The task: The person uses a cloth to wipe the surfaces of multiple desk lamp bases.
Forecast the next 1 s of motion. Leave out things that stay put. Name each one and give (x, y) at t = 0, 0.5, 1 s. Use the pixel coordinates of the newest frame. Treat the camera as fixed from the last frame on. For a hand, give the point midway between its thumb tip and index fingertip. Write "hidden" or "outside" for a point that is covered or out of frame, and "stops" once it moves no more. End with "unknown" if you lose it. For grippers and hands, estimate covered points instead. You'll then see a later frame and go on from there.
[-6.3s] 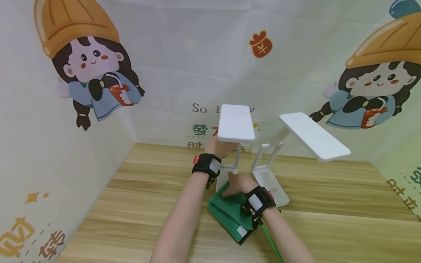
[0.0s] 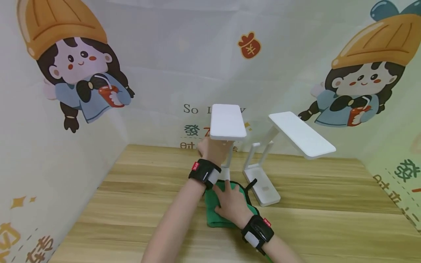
green cleaning cloth: (222, 207) (243, 214) (262, 196)
left hand: (222, 138) (254, 141) (258, 148)
right hand: (212, 192) (234, 192) (247, 178)

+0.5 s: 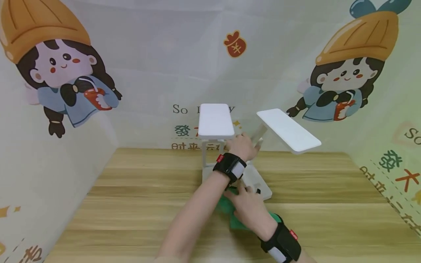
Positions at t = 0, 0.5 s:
green cleaning cloth: (236, 212) (254, 194)
right hand: (226, 191) (239, 176)

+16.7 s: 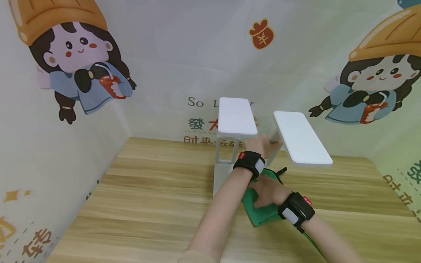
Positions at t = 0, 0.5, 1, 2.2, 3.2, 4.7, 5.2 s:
green cleaning cloth: hidden hidden (267, 191) (281, 199) (283, 199) hidden hidden

